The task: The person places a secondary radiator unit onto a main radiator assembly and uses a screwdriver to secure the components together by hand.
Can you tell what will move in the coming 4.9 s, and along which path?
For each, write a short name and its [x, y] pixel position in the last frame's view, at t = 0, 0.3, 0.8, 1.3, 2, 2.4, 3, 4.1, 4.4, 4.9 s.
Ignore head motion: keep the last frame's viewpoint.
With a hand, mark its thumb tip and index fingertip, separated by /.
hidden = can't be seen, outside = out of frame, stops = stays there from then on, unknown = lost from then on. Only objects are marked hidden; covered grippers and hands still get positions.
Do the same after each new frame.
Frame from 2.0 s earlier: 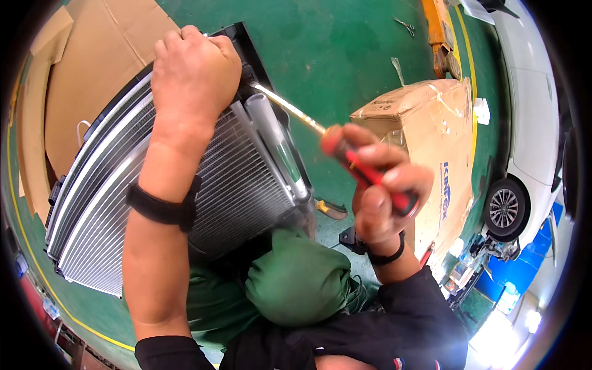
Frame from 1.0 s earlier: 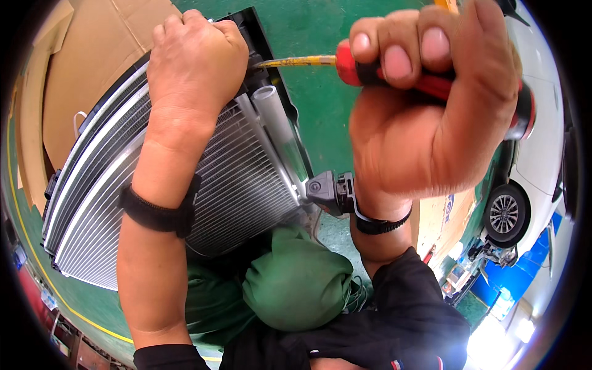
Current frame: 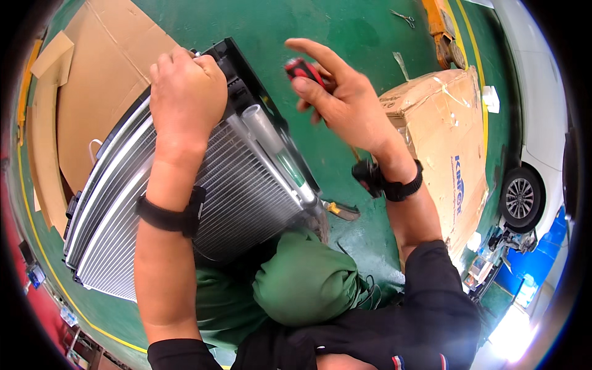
red-handled screwdriver with yellow shaft: [310, 81] [341, 111] [363, 92] [366, 139] [367, 106] [326, 73] [302, 112] stops
silver and black radiator assembly: [202, 180] [202, 178] [204, 177] [206, 182] [211, 179] [214, 177] [236, 156] [222, 134] [206, 149] [189, 165]
left hand: [200, 58]/[191, 62] [199, 56]/[193, 59] [199, 57]/[194, 60] [202, 56]/[195, 60] [205, 63]/[196, 69] [205, 65]/[198, 69] [190, 76]/[191, 79] [188, 70]/[194, 80] [218, 137]/[175, 79] [231, 135]/[193, 72]
right hand: [305, 74]/[302, 56] [350, 94]/[341, 82] [316, 83]/[316, 73] [308, 88]/[303, 116] [320, 66]/[303, 92] [320, 74]/[328, 79] [239, 130]/[243, 95] [237, 141]/[251, 85] [239, 143]/[250, 85] [245, 64]/[245, 76]

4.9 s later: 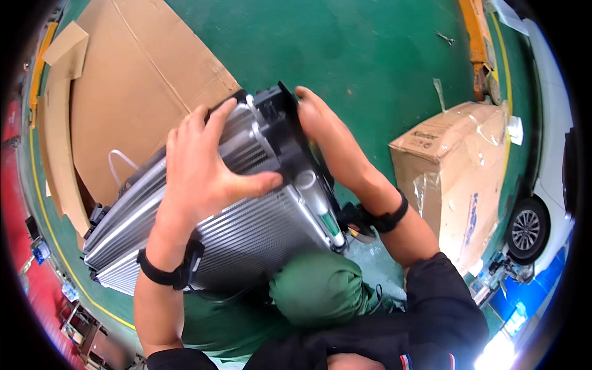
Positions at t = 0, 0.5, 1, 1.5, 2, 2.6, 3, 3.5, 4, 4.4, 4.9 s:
silver and black radiator assembly: [227, 211] [228, 225] [235, 221] [251, 223] [276, 210] [276, 199] [278, 196] [273, 199] [276, 191] [268, 200] [253, 206]
left hand: [270, 182]/[228, 102] [278, 174]/[237, 108] [275, 165]/[239, 105] [274, 171]/[235, 106] [273, 190]/[226, 111] [266, 202]/[200, 120] [273, 197]/[202, 118] [262, 203]/[203, 124] [269, 202]/[211, 120] [264, 198]/[190, 120] [242, 187]/[184, 120]
right hand: [293, 110]/[284, 107] [301, 70]/[294, 118] [308, 73]/[292, 108] [362, 137]/[365, 135] [359, 148]/[359, 147] [362, 150]/[361, 150] [362, 150]/[361, 149] [362, 151]/[360, 150] [361, 151]/[360, 151] [364, 149]/[363, 149] [366, 148]/[365, 149]

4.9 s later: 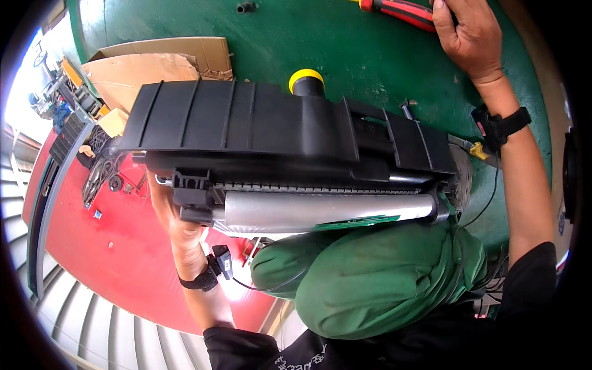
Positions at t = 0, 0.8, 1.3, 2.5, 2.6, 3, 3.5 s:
silver and black radiator assembly: [273, 180] [258, 190] [266, 196] [289, 156] [288, 170] [301, 166] [285, 181]
yellow and black utility knife: [479, 151] [479, 151] [479, 151] hidden hidden [475, 138] [506, 199]
left hand: [195, 215]/[164, 150] [215, 240]/[154, 150] [243, 239]/[198, 201] [172, 135]/[177, 91] [173, 149]/[170, 112] [188, 145]/[193, 123] [165, 235]/[173, 205]
right hand: [444, 1]/[443, 2] [440, 4]/[439, 5] [441, 5]/[440, 4] [479, 127]/[482, 109] [471, 125]/[475, 106] [487, 147]/[488, 127] [483, 145]/[485, 140]

